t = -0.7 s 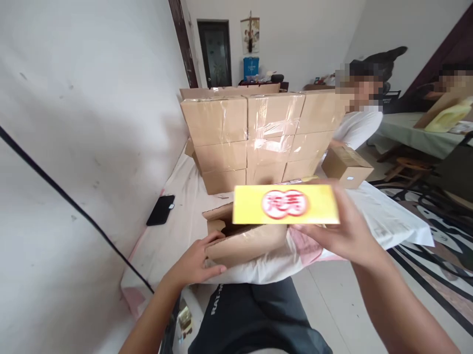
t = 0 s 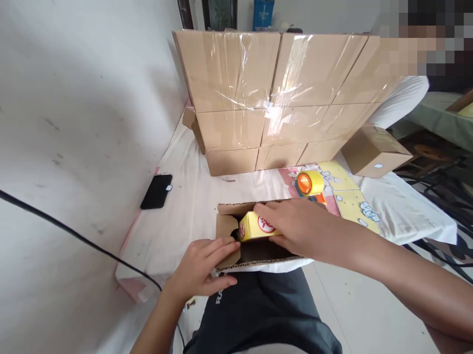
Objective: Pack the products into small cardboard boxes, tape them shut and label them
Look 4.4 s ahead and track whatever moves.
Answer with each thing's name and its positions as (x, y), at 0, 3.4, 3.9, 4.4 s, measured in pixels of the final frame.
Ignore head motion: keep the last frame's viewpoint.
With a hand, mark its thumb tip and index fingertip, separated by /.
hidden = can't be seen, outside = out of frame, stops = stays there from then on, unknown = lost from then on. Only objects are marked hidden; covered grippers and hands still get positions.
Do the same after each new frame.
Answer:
small cardboard box: (259, 241) (266, 230) (274, 229) (257, 216)
yellow product box: (260, 226) (267, 219) hidden hidden
right hand: (275, 233)/(265, 227) (302, 223)/(302, 193) (301, 223)/(298, 196) (320, 193)/(332, 182)

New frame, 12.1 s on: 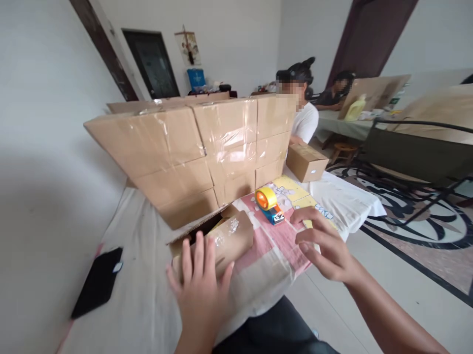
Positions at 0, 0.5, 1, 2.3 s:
left hand: (224, 263)/(209, 241) (218, 254)/(214, 243) (217, 256)/(202, 237) (221, 259)/(213, 235)
right hand: (302, 245)/(296, 251) (222, 221)/(229, 229) (211, 222)/(218, 228) (333, 219)/(329, 216)

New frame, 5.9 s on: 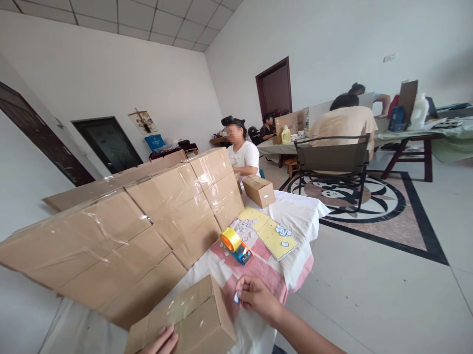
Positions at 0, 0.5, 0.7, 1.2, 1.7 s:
small cardboard box: hidden (183, 337) (183, 332) (184, 318) (181, 322)
small white label: (237, 296) (240, 294) (238, 290) (234, 285) (225, 299)
right hand: (233, 296)/(238, 294) (239, 285)/(242, 288) (239, 285)/(239, 285) (235, 284)/(240, 287) (224, 292)/(229, 296)

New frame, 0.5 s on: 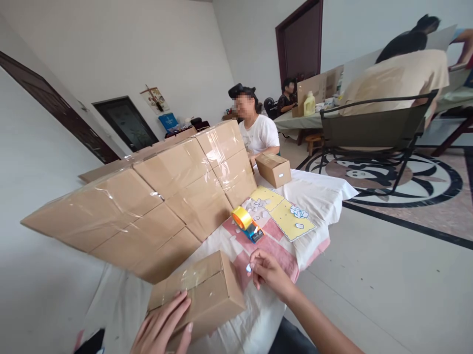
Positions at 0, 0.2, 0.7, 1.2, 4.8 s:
small cardboard box: (196, 298) (196, 293) (196, 282) (194, 284) hidden
small white label: (249, 268) (247, 265) (244, 259) (234, 270) hidden
right hand: (248, 260)/(252, 262) (248, 261)/(248, 259) (244, 259)/(249, 260) (233, 264)/(238, 268) (253, 186)/(251, 180)

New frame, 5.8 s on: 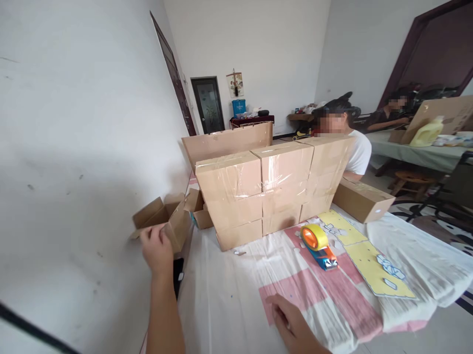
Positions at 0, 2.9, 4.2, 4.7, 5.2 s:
small cardboard box: (164, 224) (270, 296) (285, 267) (284, 264) (279, 274)
left hand: (163, 232)/(164, 227) (229, 241)/(224, 237) unknown
right hand: (274, 313)/(265, 308) (295, 314)/(288, 269) (303, 257)/(293, 247) (307, 261)/(299, 254) (316, 242)/(317, 236)

